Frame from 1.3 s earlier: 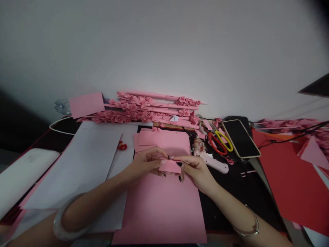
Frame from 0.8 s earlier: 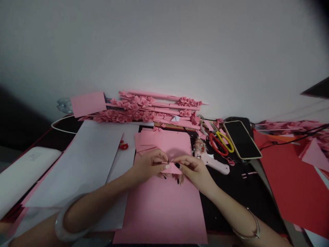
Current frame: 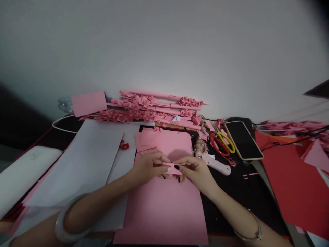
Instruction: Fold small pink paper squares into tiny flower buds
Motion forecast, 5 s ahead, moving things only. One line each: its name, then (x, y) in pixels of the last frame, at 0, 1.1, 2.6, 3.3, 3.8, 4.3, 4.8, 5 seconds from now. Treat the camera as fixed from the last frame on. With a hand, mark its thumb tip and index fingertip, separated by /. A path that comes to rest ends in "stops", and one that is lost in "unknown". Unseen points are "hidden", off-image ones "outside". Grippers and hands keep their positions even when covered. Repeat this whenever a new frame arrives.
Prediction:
small pink paper square: (172, 169) (172, 171) (171, 176) (174, 182) (173, 173) (171, 177) (175, 171) (174, 172)
left hand: (170, 168)/(170, 166) (168, 169)/(168, 169) (169, 174)/(169, 178) (173, 178)/(167, 181) (173, 173)/(170, 175) (171, 170)/(163, 174) (174, 182)/(172, 162) (174, 183)/(175, 167)
right hand: (175, 167)/(174, 165) (175, 168)/(174, 167) (174, 172)/(175, 177) (173, 173)/(190, 182) (177, 167)/(187, 180) (174, 171)/(185, 182) (179, 163)/(187, 177) (179, 164)/(186, 178)

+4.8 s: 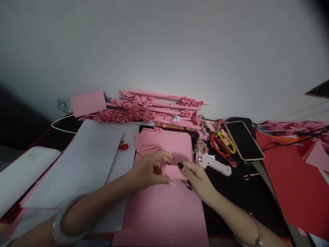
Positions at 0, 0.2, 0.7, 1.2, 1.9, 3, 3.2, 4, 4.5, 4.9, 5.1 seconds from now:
small pink paper square: (175, 172) (174, 172) (175, 168) (174, 163) (172, 169) (174, 175) (174, 175) (171, 170) (169, 165) (172, 165) (172, 163)
left hand: (173, 183)/(172, 163) (174, 183)/(175, 167) (172, 172)/(173, 167) (168, 162)/(165, 172) (167, 164)/(169, 161) (161, 159)/(159, 168) (159, 154)/(152, 165) (168, 164)/(164, 173) (166, 168)/(165, 175) unknown
right hand: (179, 164)/(187, 178) (178, 165)/(186, 179) (173, 175)/(178, 173) (177, 165)/(179, 170) (182, 170)/(174, 162) (190, 158)/(187, 173) (191, 157)/(190, 170) (182, 166)/(177, 156) (172, 178)/(171, 161) (173, 172)/(168, 163) (176, 167)/(170, 159)

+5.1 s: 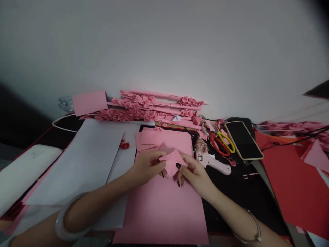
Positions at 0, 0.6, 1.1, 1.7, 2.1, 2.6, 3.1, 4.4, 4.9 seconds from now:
small pink paper square: (173, 162) (175, 168) (171, 171) (171, 164) (171, 164) (173, 155) (173, 156) (178, 161) (177, 166)
left hand: (170, 163)/(173, 165) (165, 163)/(171, 163) (164, 158)/(155, 167) (161, 155)/(157, 160) (161, 152)/(158, 157) (170, 159)/(166, 165) (169, 156)/(164, 169) (174, 164)/(170, 180) (175, 165)/(170, 180)
right hand: (177, 165)/(170, 158) (189, 167)/(180, 163) (191, 164)/(187, 169) (182, 166)/(177, 166) (181, 167)/(176, 162) (181, 161)/(180, 169) (181, 163)/(180, 175) (185, 164)/(185, 179) (181, 164)/(181, 178)

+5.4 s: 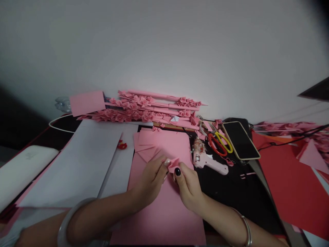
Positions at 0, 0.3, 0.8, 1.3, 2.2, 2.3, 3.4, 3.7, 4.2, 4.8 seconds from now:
small pink paper square: (174, 165) (172, 167) (173, 166) (173, 165) (173, 158) stops
left hand: (168, 161)/(165, 175) (170, 166)/(170, 179) (171, 166)/(177, 172) (172, 164)/(174, 175) (173, 162)/(172, 160) (172, 160)/(171, 160) (172, 158)/(168, 162) (173, 158)/(169, 155) stops
right hand: (176, 170)/(175, 182) (176, 167)/(174, 176) (175, 167)/(172, 174) (175, 167)/(174, 175) (175, 163)/(175, 175) (176, 162)/(179, 175) (177, 156)/(181, 166) (174, 160)/(181, 172) (176, 159)/(182, 173) (175, 162)/(183, 174)

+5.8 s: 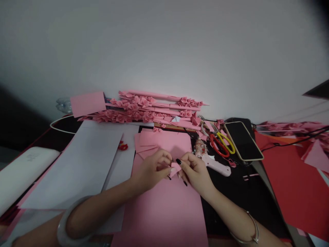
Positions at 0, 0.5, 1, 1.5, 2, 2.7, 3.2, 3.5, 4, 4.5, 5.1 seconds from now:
left hand: (174, 170)/(171, 163) (174, 169)/(169, 166) (171, 166)/(166, 166) (170, 166)/(167, 163) (173, 170)/(170, 166) (174, 169)/(169, 163) (176, 172)/(172, 165) (175, 173)/(171, 170) (171, 164)/(168, 172) (175, 170)/(168, 171) (172, 161)/(169, 172)
right hand: (178, 159)/(181, 167) (179, 158)/(183, 163) (179, 159)/(182, 163) (174, 165)/(177, 168) (175, 166)/(177, 172) (179, 159)/(180, 172) (177, 164)/(183, 176) (178, 163)/(185, 177) (176, 165)/(181, 179) (178, 164)/(183, 178) (176, 167)/(182, 180)

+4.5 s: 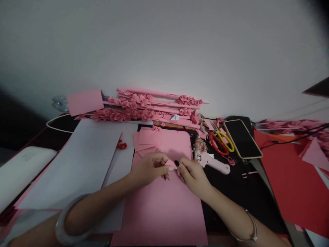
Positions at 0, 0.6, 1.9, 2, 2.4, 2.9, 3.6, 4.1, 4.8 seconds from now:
small pink paper square: (171, 165) (170, 166) (171, 166) (171, 167) (172, 169) (175, 171) (174, 170) (174, 171) (175, 173)
left hand: (175, 169)/(168, 170) (171, 159)/(169, 170) (173, 162)/(171, 161) (173, 163)/(171, 163) (174, 169)/(175, 166) (174, 173)/(175, 164) (176, 170)/(171, 165) (176, 172)/(168, 164) (176, 175)/(167, 164)
right hand: (177, 162)/(182, 176) (175, 166)/(181, 178) (174, 170)/(177, 163) (173, 171)/(173, 166) (174, 167)/(179, 172) (174, 163)/(181, 169) (175, 163)/(179, 168) (174, 162)/(179, 166) (178, 159)/(183, 174)

